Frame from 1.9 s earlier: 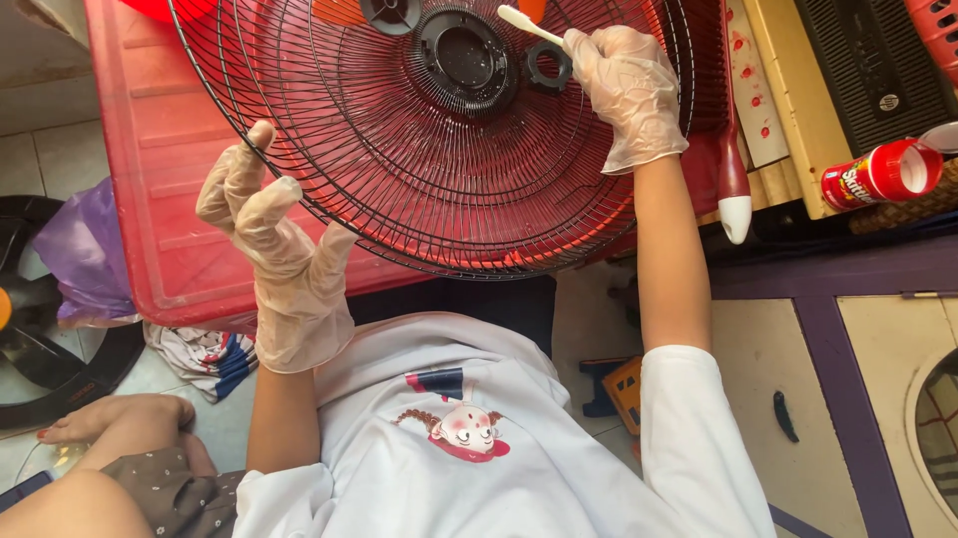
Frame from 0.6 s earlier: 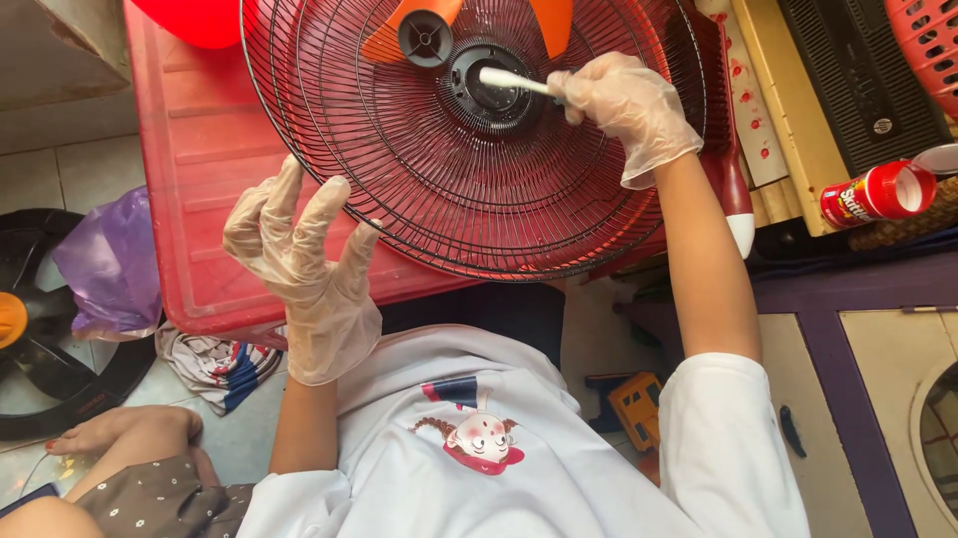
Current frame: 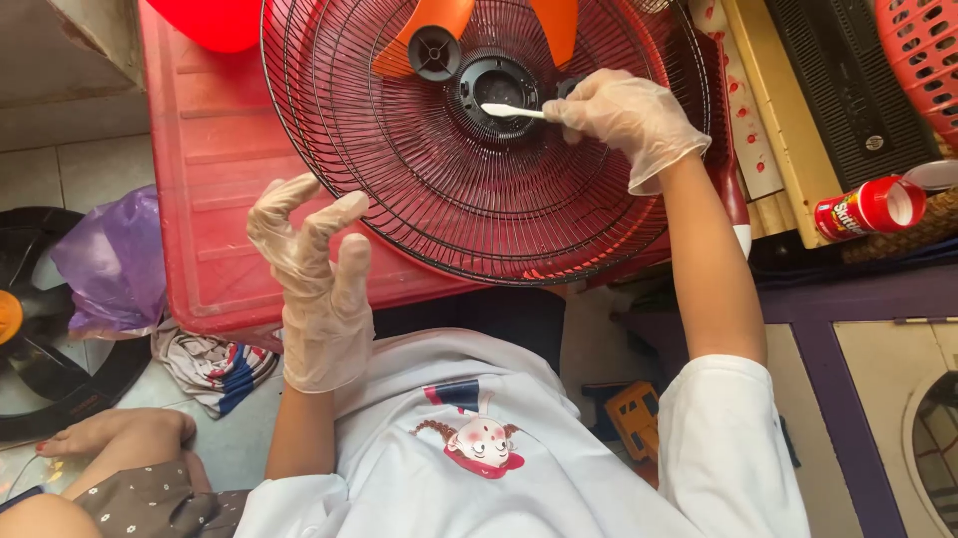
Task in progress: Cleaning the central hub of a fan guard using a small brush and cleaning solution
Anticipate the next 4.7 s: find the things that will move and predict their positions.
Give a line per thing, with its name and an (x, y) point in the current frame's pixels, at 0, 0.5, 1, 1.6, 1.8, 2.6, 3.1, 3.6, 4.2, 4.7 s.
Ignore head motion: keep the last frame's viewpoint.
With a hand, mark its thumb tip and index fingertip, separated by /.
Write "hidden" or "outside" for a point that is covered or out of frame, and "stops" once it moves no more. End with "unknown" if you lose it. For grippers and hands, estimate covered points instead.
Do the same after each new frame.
white toothbrush: (521, 112) (516, 89) (510, 98) (523, 121) (512, 118) (531, 84) (536, 99) (536, 110) (542, 102) (531, 96)
left hand: (370, 239)/(373, 201) (414, 222)/(396, 227) (397, 221)/(381, 241) (392, 214)/(382, 235) (392, 214)/(381, 238) (411, 228)/(394, 245) (413, 228)/(394, 245) (412, 226)/(394, 246) (411, 225)/(403, 240) (410, 224)/(404, 239)
right hand: (549, 111)/(570, 137) (552, 86)/(573, 102) (542, 93)/(574, 114) (549, 122)/(585, 146) (541, 119)/(576, 154) (568, 78)/(579, 121) (570, 92)/(586, 124) (572, 101)/(583, 126) (581, 95)/(593, 123) (561, 92)/(582, 122)

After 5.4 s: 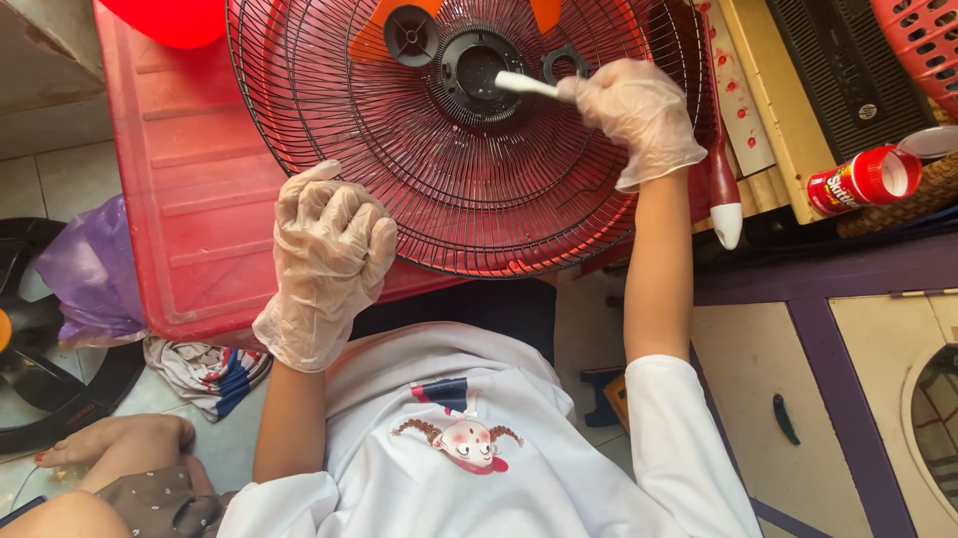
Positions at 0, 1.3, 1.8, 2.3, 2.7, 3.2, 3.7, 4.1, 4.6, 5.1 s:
white toothbrush: (534, 87) (479, 84) (477, 93) (477, 104) (479, 96) (496, 60) (496, 67) (494, 91) (501, 92) (490, 116)
right hand: (558, 82)/(587, 116) (506, 78)/(532, 107) (512, 80)/(543, 107) (505, 85)/(542, 111) (504, 77)/(559, 91) (524, 27)/(568, 65) (527, 65)/(560, 88) (500, 80)/(560, 116) (526, 105)/(549, 114) (511, 104)/(546, 114)

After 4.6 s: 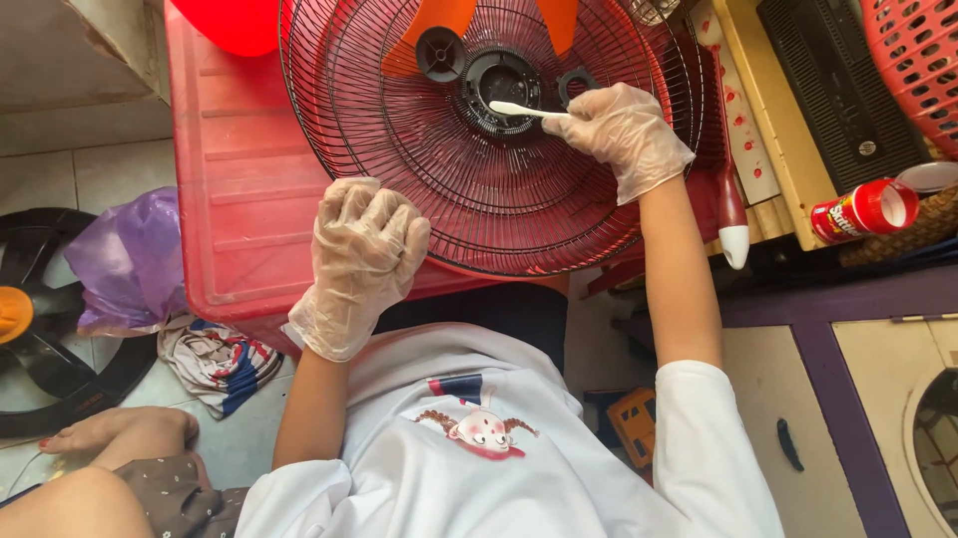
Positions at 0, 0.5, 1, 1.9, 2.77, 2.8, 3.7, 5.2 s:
white toothbrush: (528, 112) (516, 134) (533, 114) (535, 94) (510, 197) (510, 198) (515, 211) (517, 202)
right hand: (551, 125)/(572, 135) (537, 124)/(569, 135) (553, 117)/(577, 121) (558, 91)/(597, 108) (546, 188)/(563, 201) (548, 187)/(563, 200) (546, 204)/(562, 198) (545, 198)/(561, 200)

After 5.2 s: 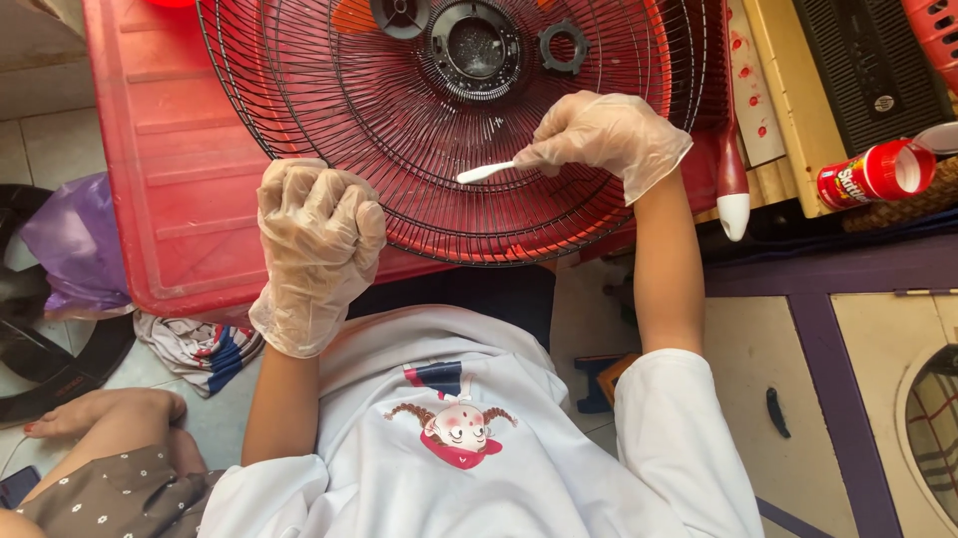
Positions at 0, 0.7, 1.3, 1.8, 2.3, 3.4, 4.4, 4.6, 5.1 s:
white toothbrush: (493, 169) (489, 134) (487, 144) (494, 97) (497, 90) (496, 114) (495, 169) (495, 169) (502, 178)
right hand: (522, 164)/(542, 165) (514, 131)/(538, 138) (513, 143)/(538, 142) (520, 97)/(541, 107) (528, 93)/(548, 99) (534, 116)/(546, 123) (533, 163)/(552, 177) (526, 166)/(562, 176) (533, 166)/(540, 168)

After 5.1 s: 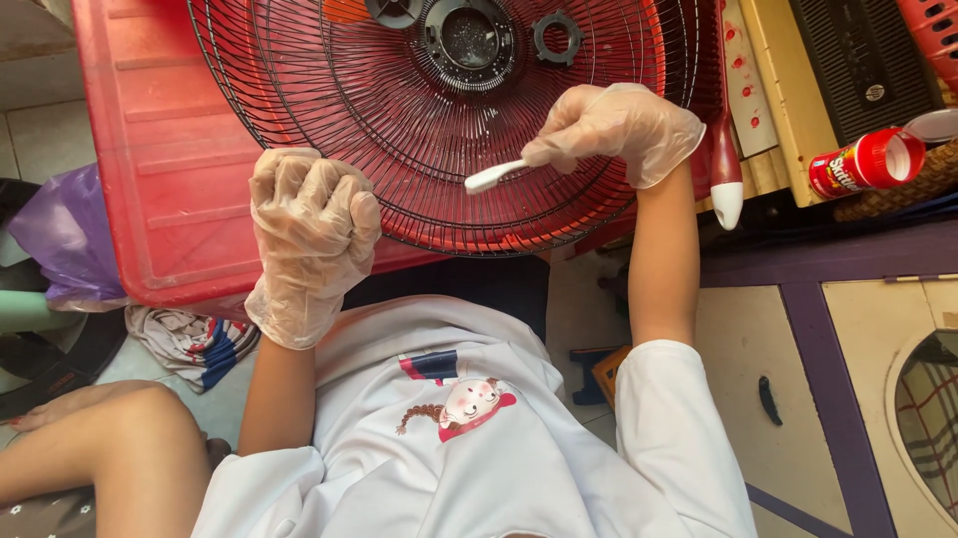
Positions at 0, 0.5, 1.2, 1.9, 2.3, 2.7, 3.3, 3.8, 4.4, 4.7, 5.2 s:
white toothbrush: (500, 172) (510, 82) (504, 89) (503, 79) (502, 114) (502, 97) (501, 93) (504, 112) (508, 157) (509, 167) (522, 207)
right hand: (531, 160)/(537, 162) (538, 80)/(574, 114) (536, 90)/(560, 112) (532, 78)/(563, 107) (532, 109)/(557, 125) (533, 91)/(556, 111) (527, 90)/(552, 115) (529, 110)/(564, 129) (537, 147)/(581, 169) (547, 152)/(591, 179) (549, 193)/(591, 207)

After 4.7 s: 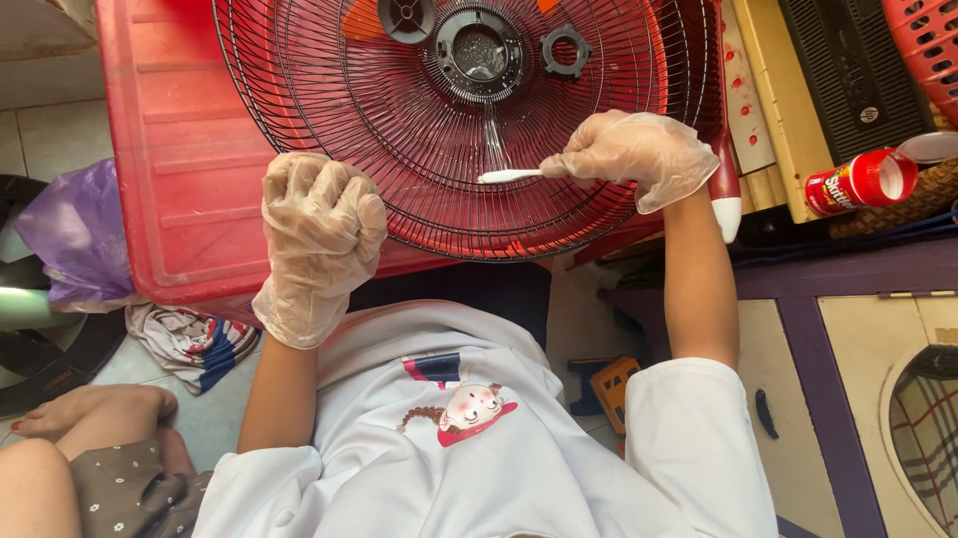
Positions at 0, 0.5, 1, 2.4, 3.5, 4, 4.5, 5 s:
white toothbrush: (516, 175) (528, 214) (537, 100) (483, 101) (463, 167) (482, 114) (454, 167) (470, 139)
left hand: (378, 192)/(367, 209) (381, 194)/(367, 210) (376, 190)/(371, 205) (393, 192)/(379, 192) (392, 196)/(371, 211) stops
right hand: (554, 161)/(595, 188) (555, 201)/(595, 215) (567, 108)/(583, 142) (524, 100)/(534, 127) (493, 155)/(524, 187) (516, 114)/(529, 144) (482, 162)/(518, 210) (508, 144)/(523, 177)

